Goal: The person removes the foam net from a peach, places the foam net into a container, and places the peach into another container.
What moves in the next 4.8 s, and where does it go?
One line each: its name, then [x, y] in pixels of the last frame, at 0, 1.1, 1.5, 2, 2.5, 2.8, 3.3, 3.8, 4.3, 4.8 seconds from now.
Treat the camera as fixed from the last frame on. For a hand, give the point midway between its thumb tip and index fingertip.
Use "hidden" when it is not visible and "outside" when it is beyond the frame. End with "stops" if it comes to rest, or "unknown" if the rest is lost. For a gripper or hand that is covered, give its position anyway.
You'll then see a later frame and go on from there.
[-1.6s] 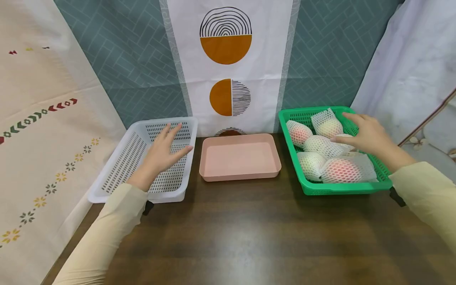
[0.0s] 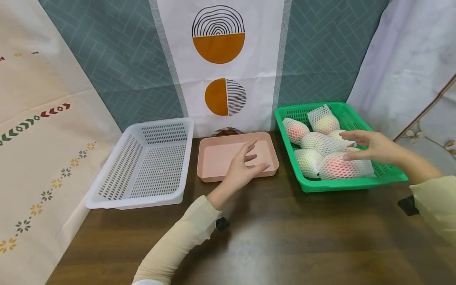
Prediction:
red and yellow peach: [338, 167] [338, 167] [338, 167] [339, 167] [337, 166] [337, 166] [337, 166] [337, 165] [342, 163] [345, 158]
white foam net: [337, 167] [337, 167] [337, 167] [338, 167] [337, 166] [336, 166] [336, 166] [337, 165] [341, 163] [345, 158]
left hand: [260, 151] [290, 161] stops
right hand: [341, 147] [339, 161] [338, 163] [338, 164] [334, 165] [335, 166] [336, 165] [337, 164] [341, 160] [345, 155]

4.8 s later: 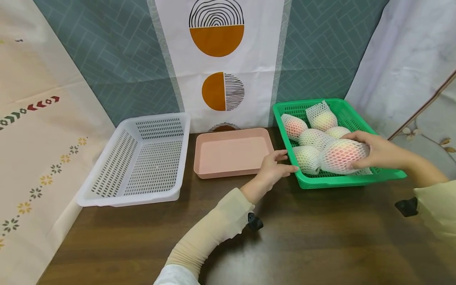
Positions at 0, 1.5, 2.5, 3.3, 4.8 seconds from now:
red and yellow peach: [345, 156] [309, 164] [273, 186] [254, 206] [244, 202]
white foam net: [344, 156] [309, 164] [275, 186] [256, 206] [246, 202]
left hand: [292, 159] [299, 163] [261, 182] [244, 200] [235, 197]
right hand: [344, 153] [310, 160] [277, 183] [256, 205] [254, 201]

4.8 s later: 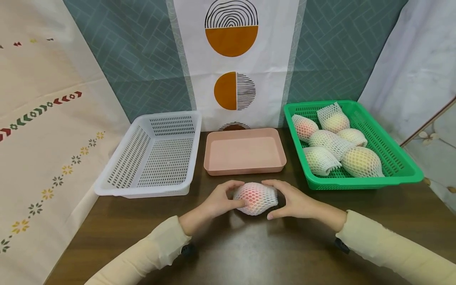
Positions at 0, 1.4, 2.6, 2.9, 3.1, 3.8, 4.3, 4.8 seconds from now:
left hand: [244, 194] [225, 193] [232, 203] [236, 196] [239, 193] [252, 195] [248, 194] [242, 192]
right hand: [263, 199] [264, 188] [260, 194] [264, 194] [269, 194] [275, 202] [273, 199] [274, 193]

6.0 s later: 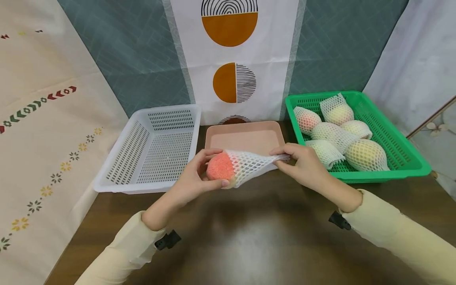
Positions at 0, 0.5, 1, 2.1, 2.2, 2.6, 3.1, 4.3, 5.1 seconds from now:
red and yellow peach: [224, 169] [204, 160] [174, 146] [149, 160] [151, 161] [159, 167] [162, 172] [153, 174] [153, 174]
white foam net: [248, 166] [241, 156] [238, 138] [229, 135] [227, 137] [223, 138] [217, 147] stops
left hand: [224, 167] [203, 156] [172, 143] [145, 155] [148, 157] [157, 165] [160, 171] [159, 143] [209, 129]
right hand: [272, 160] [263, 149] [259, 134] [242, 133] [240, 134] [230, 141] [223, 151] [225, 143] [265, 125]

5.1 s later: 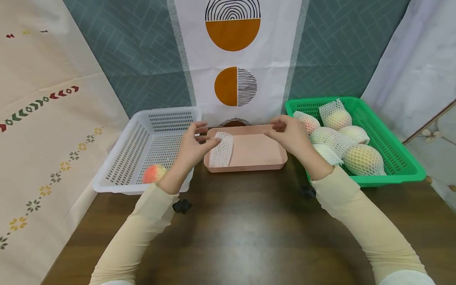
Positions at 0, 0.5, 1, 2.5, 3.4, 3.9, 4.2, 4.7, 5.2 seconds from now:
left hand: [211, 131] [251, 140] [285, 152] [307, 163] stops
right hand: [266, 128] [303, 124] [337, 132] [359, 155] [355, 155] [353, 155] [356, 154] [360, 152] [363, 150]

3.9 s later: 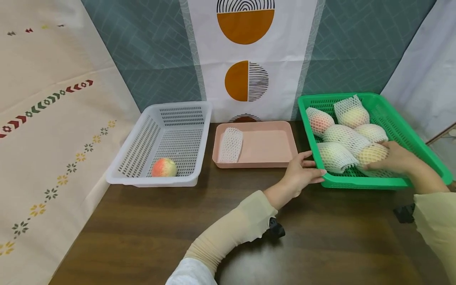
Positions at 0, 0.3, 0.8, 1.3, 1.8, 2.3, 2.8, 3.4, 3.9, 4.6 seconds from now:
yellow peach in foam net: [375, 158] [376, 159] [378, 158] [379, 157] [381, 156] [385, 152] [380, 148] [356, 150] [328, 156] [305, 164]
left hand: [319, 162] [319, 162] [319, 162] [318, 161] [318, 162] [313, 157] [317, 148] [324, 147] [319, 155] [295, 159]
right hand: [370, 155] [372, 154] [377, 152] [381, 150] [383, 148] [385, 145] [381, 140] [359, 143] [332, 149] [307, 159]

